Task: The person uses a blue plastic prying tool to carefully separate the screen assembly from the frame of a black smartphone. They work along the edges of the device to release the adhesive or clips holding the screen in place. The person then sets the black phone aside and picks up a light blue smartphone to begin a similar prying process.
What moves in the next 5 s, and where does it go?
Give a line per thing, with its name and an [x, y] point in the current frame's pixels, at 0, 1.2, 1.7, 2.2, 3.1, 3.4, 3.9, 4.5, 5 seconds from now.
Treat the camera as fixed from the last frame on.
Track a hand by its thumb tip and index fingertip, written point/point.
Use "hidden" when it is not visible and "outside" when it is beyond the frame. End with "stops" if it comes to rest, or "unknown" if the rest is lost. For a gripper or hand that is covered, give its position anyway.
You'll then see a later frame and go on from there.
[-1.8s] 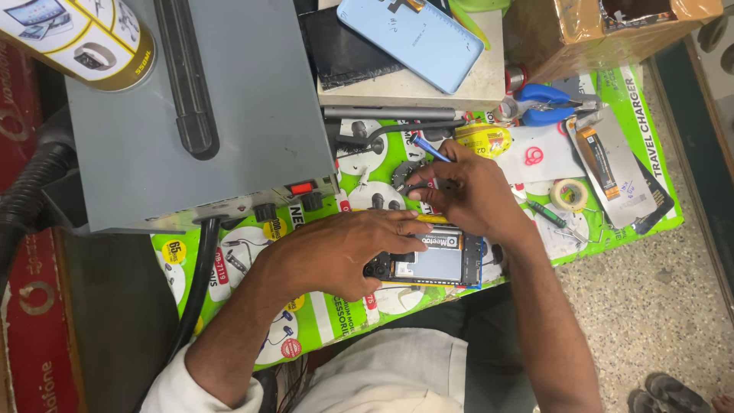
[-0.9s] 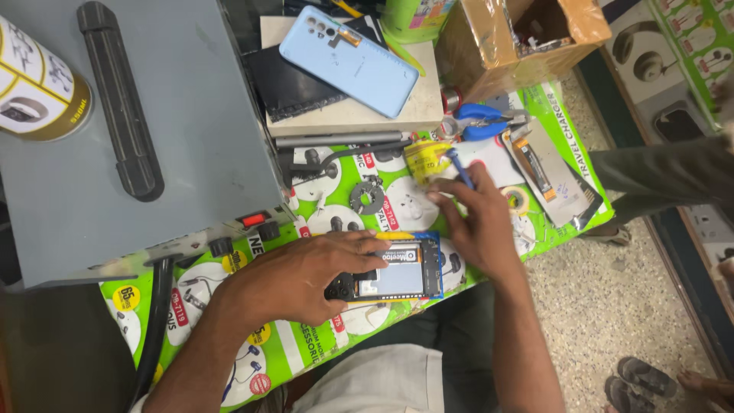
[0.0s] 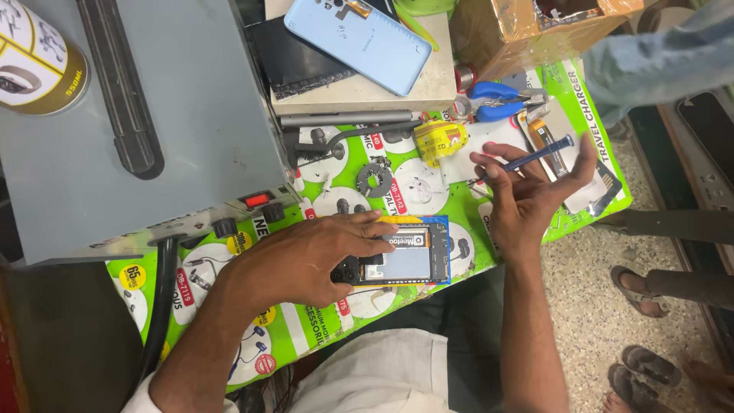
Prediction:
blue precision screwdriver: [525, 159] [515, 228] [510, 227] [507, 227] [500, 226] [500, 226] [507, 225] [507, 224] [493, 244]
opened black smartphone: [389, 255] [391, 230] [391, 229] [391, 228] [384, 224] [385, 225] [386, 225] [386, 225] [394, 225]
left hand: [346, 292]/[389, 250] [350, 274]/[381, 223] [350, 273]/[381, 222] [350, 272]/[381, 221] [426, 271]/[445, 250] [424, 271]/[429, 255] [421, 273]/[431, 259] [424, 267]/[438, 245] [382, 265]/[391, 213]
right hand: [493, 163]/[571, 141] [485, 225]/[561, 218] [478, 225]/[549, 216] [477, 227]/[545, 216] [470, 226]/[536, 215] [470, 224]/[536, 213] [476, 223]/[543, 213] [478, 222]/[545, 213] [477, 250]/[526, 243]

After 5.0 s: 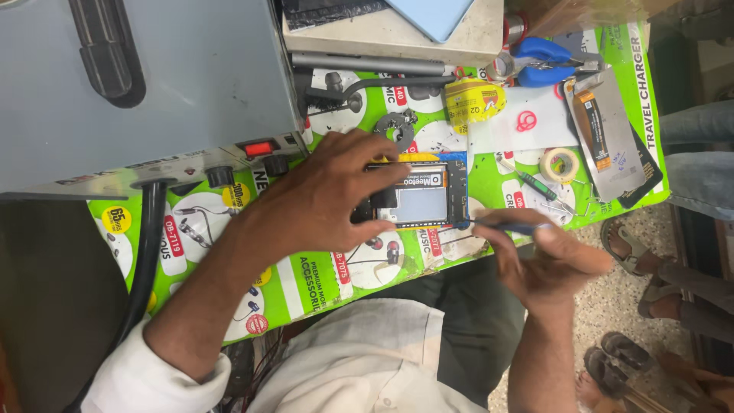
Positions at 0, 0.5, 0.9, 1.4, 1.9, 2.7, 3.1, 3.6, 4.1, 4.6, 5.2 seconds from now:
blue precision screwdriver: [510, 227] [510, 222] [509, 217] [503, 230] [521, 220] [516, 218] [512, 228] [505, 210] [434, 92] [413, 89] [471, 81]
opened black smartphone: [404, 194] [403, 193] [402, 194] [402, 195] [402, 193] [400, 193] [397, 195] [399, 190] [397, 189] [397, 187] [418, 189]
left hand: [385, 236]/[402, 180] [387, 238]/[401, 180] [388, 236]/[400, 179] [388, 238]/[401, 180] [379, 238]/[401, 176] [346, 242]/[399, 178] [335, 242]/[390, 154] [339, 235]/[377, 159] [338, 233]/[377, 129] [328, 222]/[368, 117] [361, 229]/[402, 140]
right hand: [490, 231]/[551, 231] [498, 228]/[561, 197] [499, 226]/[557, 211] [494, 232]/[561, 230] [504, 221]/[566, 217] [502, 222]/[561, 221] [502, 226]/[548, 222] [490, 217]/[542, 195] [398, 125]/[395, 108] [401, 125]/[393, 108] [432, 115]/[434, 107]

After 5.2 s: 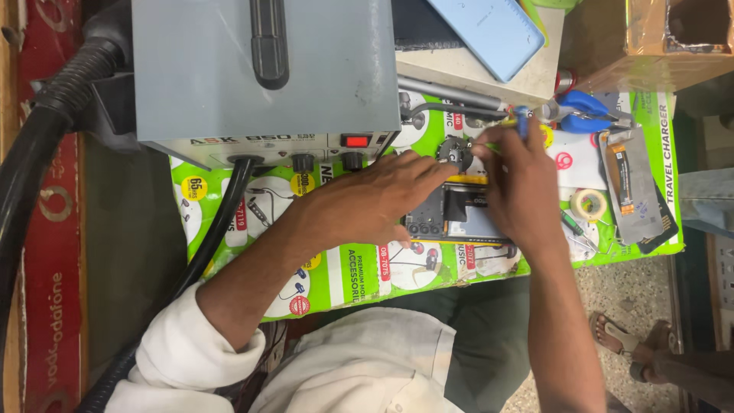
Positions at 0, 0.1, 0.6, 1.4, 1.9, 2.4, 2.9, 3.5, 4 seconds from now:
blue precision screwdriver: [522, 126] [542, 146] [494, 235] [504, 245] [508, 244] [502, 238] [478, 246] stops
left hand: [400, 242]/[453, 167] [403, 246]/[447, 183] [403, 248]/[432, 197] [403, 246]/[433, 198] [403, 248]/[437, 193] [405, 247]/[436, 194] [400, 240]/[438, 190] stops
right hand: [481, 150]/[484, 143] [499, 164]/[503, 157] [459, 247]/[459, 241] [482, 249]/[481, 231] [481, 233]/[560, 241] [470, 230]/[529, 232] [470, 255]/[506, 252] [464, 246]/[507, 228] [469, 251]/[510, 232]

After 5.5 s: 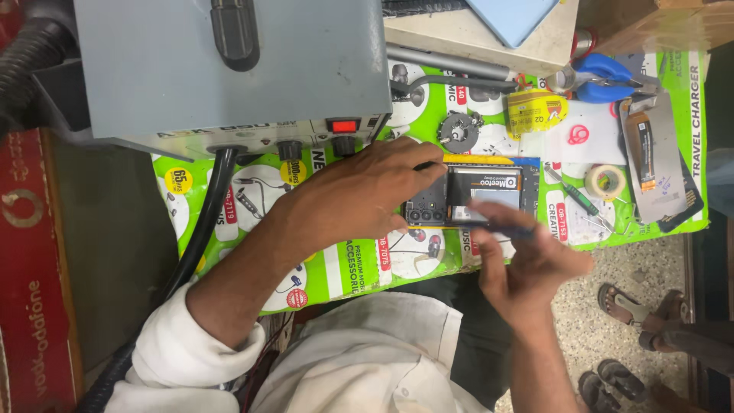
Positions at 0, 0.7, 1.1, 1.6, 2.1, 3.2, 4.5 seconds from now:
blue precision screwdriver: [495, 227] [485, 110] [489, 99] [460, 172] [468, 138] [498, 167] [478, 175]
left hand: [399, 227]/[438, 169] [401, 228]/[449, 165] [396, 214]/[445, 113] [398, 212]/[433, 113] [397, 213]/[450, 114] [396, 213]/[447, 126] [395, 207]/[426, 146]
right hand: [477, 234]/[536, 229] [469, 138]/[460, 117] [462, 133]/[474, 116] [449, 207]/[442, 185] [455, 185]/[455, 161] [470, 170]/[542, 141] [446, 177]/[510, 160]

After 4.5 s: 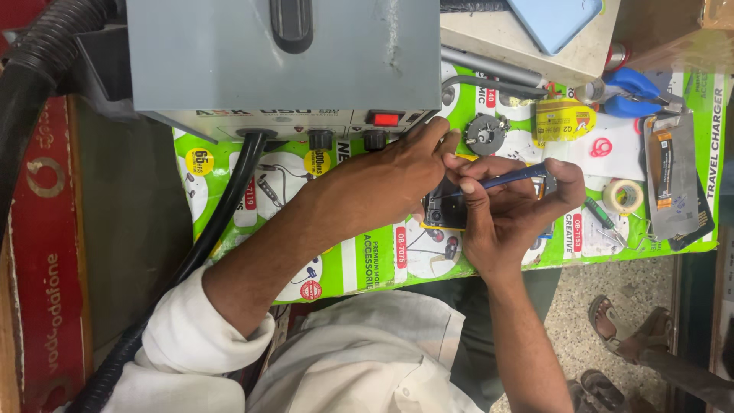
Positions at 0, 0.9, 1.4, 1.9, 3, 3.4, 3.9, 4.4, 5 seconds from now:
left hand: [411, 206]/[449, 147] [414, 201]/[444, 156] [412, 201]/[442, 157] [415, 199]/[444, 155] [415, 209]/[445, 162] [404, 193]/[441, 166] [406, 189]/[438, 168] [410, 192]/[442, 167] [406, 196]/[443, 174]
right hand: [467, 179]/[536, 168] [482, 186]/[542, 175] [483, 184]/[541, 175] [487, 183]/[543, 174] [488, 183]/[544, 173] [484, 185]/[542, 174] [484, 186]/[541, 177] [481, 186]/[541, 177] [487, 182]/[543, 172]

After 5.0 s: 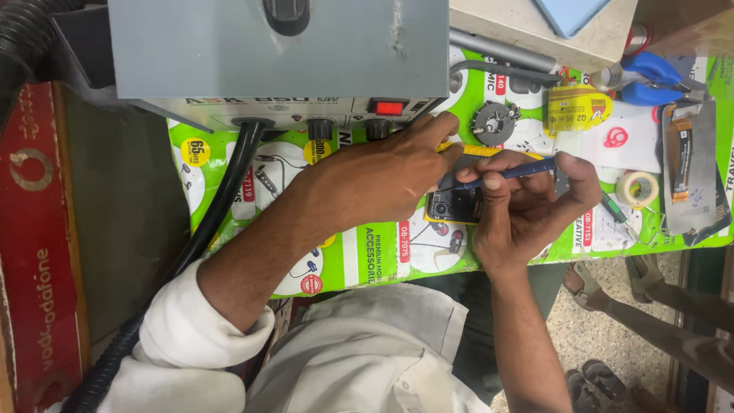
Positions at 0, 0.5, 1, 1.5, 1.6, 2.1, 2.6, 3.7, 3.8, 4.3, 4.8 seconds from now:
blue precision screwdriver: [501, 176] [507, 174] [502, 182] [494, 189] [495, 187] [490, 192] [486, 190] [487, 186] [482, 188] [465, 204] [452, 215]
left hand: [408, 187]/[447, 164] [408, 187]/[447, 161] [409, 184]/[450, 159] [408, 182]/[431, 172] [405, 185]/[428, 176] [406, 182]/[450, 163] [413, 180]/[447, 162] [408, 217]/[452, 153] [410, 218]/[457, 151] [401, 219]/[451, 149] [385, 223]/[449, 152]
right hand: [492, 173]/[552, 162] [497, 172]/[558, 163] [484, 180]/[541, 176] [483, 196]/[539, 185] [484, 189]/[542, 179] [477, 191]/[536, 188] [477, 197]/[524, 189] [472, 193]/[487, 165] [465, 199]/[500, 165] [453, 214]/[487, 194] [452, 216]/[451, 204]

